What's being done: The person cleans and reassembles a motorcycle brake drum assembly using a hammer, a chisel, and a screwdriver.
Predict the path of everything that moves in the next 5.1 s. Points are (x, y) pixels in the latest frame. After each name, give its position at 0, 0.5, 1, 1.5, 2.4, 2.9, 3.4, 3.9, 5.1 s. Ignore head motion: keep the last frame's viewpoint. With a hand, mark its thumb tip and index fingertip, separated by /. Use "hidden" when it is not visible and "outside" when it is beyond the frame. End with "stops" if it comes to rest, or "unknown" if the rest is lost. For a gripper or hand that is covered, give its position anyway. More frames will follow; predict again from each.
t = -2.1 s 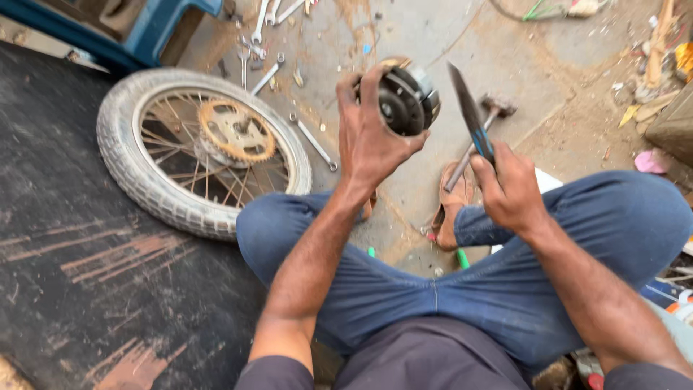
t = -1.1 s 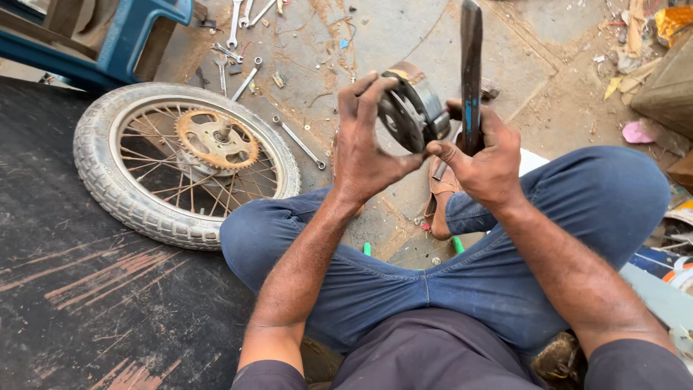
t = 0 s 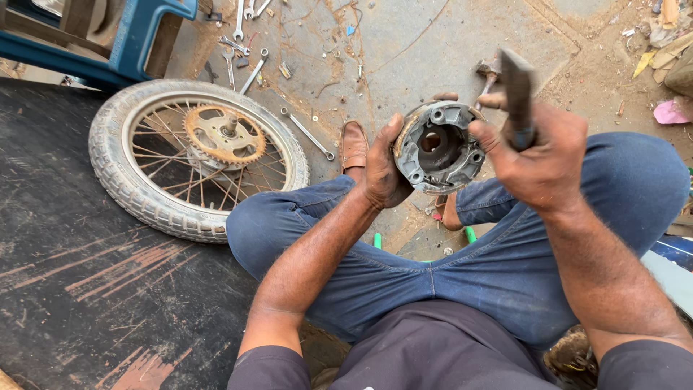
steel chisel with blue paint: (520, 106) (525, 100) (470, 125) (471, 126) (498, 95) (526, 92) (511, 95) (502, 100) (525, 88)
round metal drum assembly plate: (440, 147) (438, 142) (445, 156) (453, 143) (445, 137) (444, 126) (438, 118) (434, 105) (446, 146)
left hand: (394, 112)/(449, 100) (396, 121)/(443, 90) (428, 158)/(456, 107) (438, 121)/(442, 101) (423, 109)/(423, 101) (406, 103)/(417, 105) (399, 103)/(409, 95) (386, 98)/(400, 93) (400, 109)/(456, 103)
right hand: (470, 129)/(486, 107) (483, 117)/(490, 101) (460, 137)/(467, 102) (471, 133)/(488, 105) (466, 123)/(485, 96) (487, 102)/(489, 90) (480, 106)/(479, 99) (482, 108)/(475, 98) (503, 120)/(495, 99)

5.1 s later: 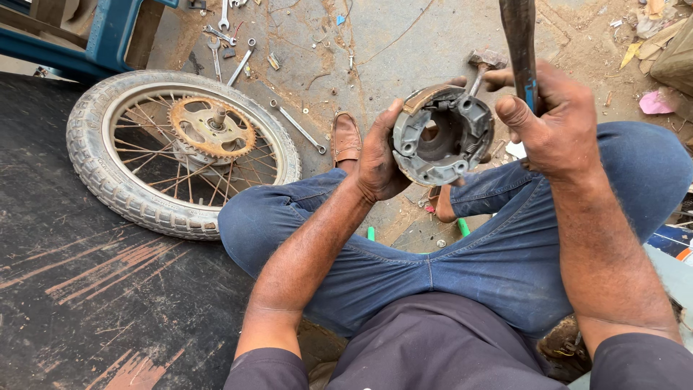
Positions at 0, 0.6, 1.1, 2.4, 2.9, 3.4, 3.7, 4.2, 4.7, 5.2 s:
steel chisel with blue paint: (524, 74) (513, 81) (522, 96) (521, 83) (525, 76) (535, 71) (533, 71) (442, 107) (439, 109) (427, 116)
round metal drum assembly plate: (442, 135) (445, 139) (446, 141) (439, 124) (439, 121) (439, 108) (431, 102) (371, 77) (364, 63) (359, 68)
left hand: (394, 97)/(451, 91) (405, 109)/(452, 90) (406, 101)/(459, 92) (388, 90)/(441, 88) (385, 90)/(437, 87) (396, 88)/(445, 89) (405, 90)/(406, 84) (364, 76)/(345, 74) (366, 71)/(325, 56) (359, 77)/(322, 57)
right hand: (502, 108)/(493, 86) (454, 128)/(481, 103) (459, 126)/(485, 106) (484, 107)/(495, 83) (486, 104)/(500, 82) (494, 92)/(509, 78) (504, 92)/(513, 65) (462, 153)/(450, 97) (458, 144)/(448, 99) (440, 152)/(436, 111)

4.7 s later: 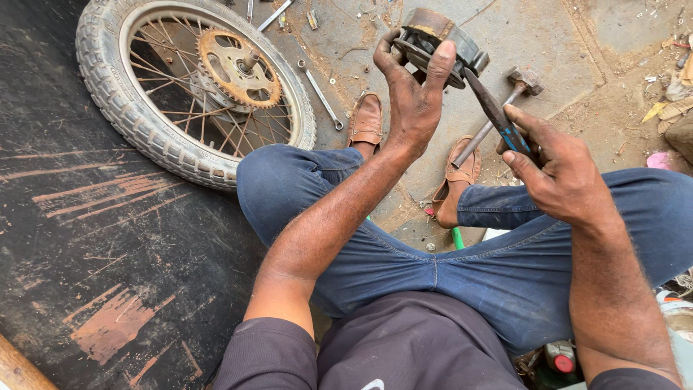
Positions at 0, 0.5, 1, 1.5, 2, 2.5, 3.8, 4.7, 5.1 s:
steel chisel with blue paint: (498, 117) (483, 121) (471, 127) (536, 109) (534, 159) (598, 153) (544, 126) (551, 123) (551, 122)
round metal drum assembly plate: (440, 50) (434, 53) (435, 57) (480, 95) (467, 88) (492, 108) (481, 126) (475, 117) (476, 110)
curved metal shoe: hidden hidden hidden hidden (505, 123) (519, 148) (504, 150) (506, 152) (509, 149)
left hand: (445, 58)/(397, 32) (436, 62)/(394, 31) (431, 64)/(395, 30) (469, 95)/(443, 64) (434, 94)/(428, 53) (468, 126)/(469, 56) (456, 129)/(479, 71) (423, 100)/(469, 63) (418, 88)/(470, 57)
right hand: (506, 156)/(510, 109) (487, 159)/(494, 118) (474, 164)/(484, 126) (479, 137)/(526, 105) (492, 152)/(518, 142) (529, 180)/(545, 144) (499, 128)/(516, 128) (502, 133)/(516, 126) (506, 131)/(527, 125)

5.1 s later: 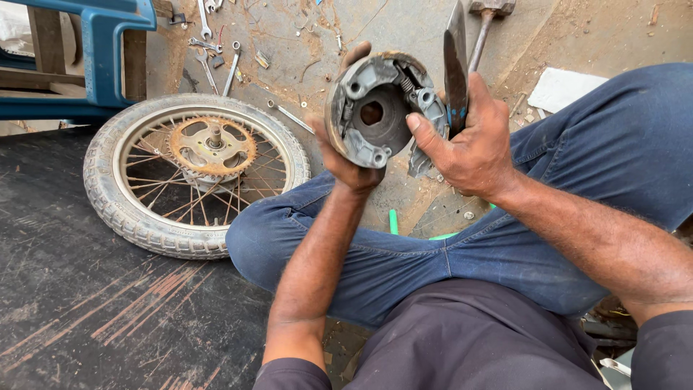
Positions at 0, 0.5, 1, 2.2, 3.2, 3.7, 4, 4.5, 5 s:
steel chisel with blue paint: (456, 87) (464, 89) (471, 88) (467, 90) (463, 77) (458, 77) (451, 72) (477, 89) (462, 76)
round metal drum assembly plate: (376, 112) (380, 110) (383, 121) (386, 110) (388, 97) (383, 92) (378, 97) (412, 107) (396, 101)
curved metal shoe: (428, 132) (434, 130) (441, 129) (440, 121) (432, 105) (427, 100) (421, 96) (461, 104) (436, 106)
left hand: (303, 127)/(354, 60) (315, 124)/(365, 57) (321, 149)/(352, 69) (324, 110)/(378, 70) (336, 76)/(388, 61) (326, 77)/(384, 61) (366, 111)/(347, 84) (370, 92)/(402, 72) (350, 72)/(408, 60)
right hand: (413, 119)/(437, 99) (418, 114)/(440, 101) (425, 108)/(448, 96) (425, 104)/(447, 95) (422, 100)/(444, 75) (420, 97)/(440, 86) (413, 99)/(423, 94) (441, 113)/(461, 94) (428, 105)/(448, 72)

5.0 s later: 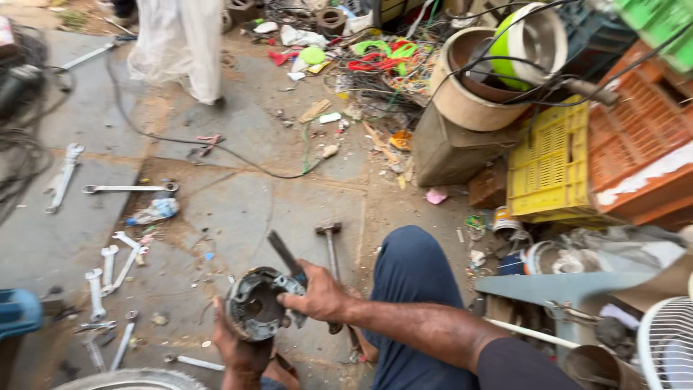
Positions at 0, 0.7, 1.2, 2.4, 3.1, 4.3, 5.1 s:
steel chisel with blue paint: (297, 272) (291, 276) (307, 258) (306, 249) (299, 297) (291, 290) (305, 300)
round metal drum assembly plate: (258, 304) (250, 308) (272, 294) (263, 318) (265, 319) (274, 303) (269, 301)
curved metal shoe: (292, 297) (290, 302) (306, 282) hidden (246, 243) stops
left hand: (216, 297)/(258, 275) (212, 293)/(258, 278) (225, 295)/(263, 272) (224, 303)/(261, 281) (237, 294)/(274, 285) (247, 285)/(251, 271) (240, 284)/(263, 262)
right hand: (280, 299)/(288, 273) (284, 303)/(289, 284) (295, 286)/(303, 270) (285, 293)/(289, 251) (280, 294)/(270, 282) (278, 330)/(275, 303) (278, 335)/(267, 300)

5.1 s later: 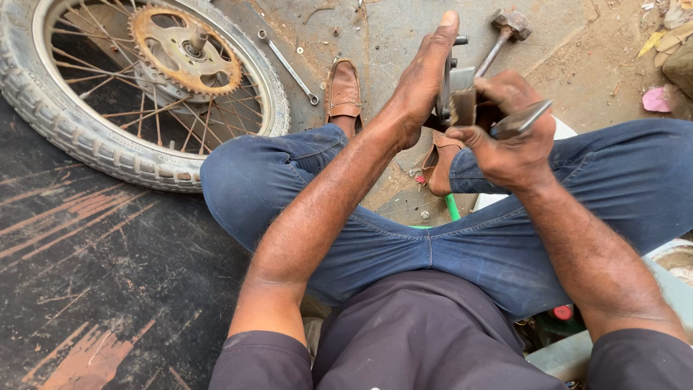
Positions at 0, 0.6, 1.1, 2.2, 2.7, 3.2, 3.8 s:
steel chisel with blue paint: (518, 122) (576, 78) (557, 73) (540, 79) (585, 70) (539, 64) (496, 74)
round metal drum assembly plate: (448, 85) (471, 74) (467, 92) (465, 85) (397, 49) (414, 26) (405, 39)
curved metal shoe with brown lining: (462, 97) (532, 51) (511, 65) (502, 65) (540, 57) (508, 57) (477, 96)
left hand: (440, 32)/(451, 28) (500, 134)/(474, 22) (494, 138)/(456, 42) (487, 125)/(454, 43) (441, 67)/(393, 16) (387, 13)/outside outside
right hand: (444, 133)/(466, 82) (539, 72)/(524, 50) (539, 65)/(520, 61) (519, 65)/(496, 70) (562, 49)/(542, 59) (512, 57)/(510, 56) (477, 75)/(483, 88)

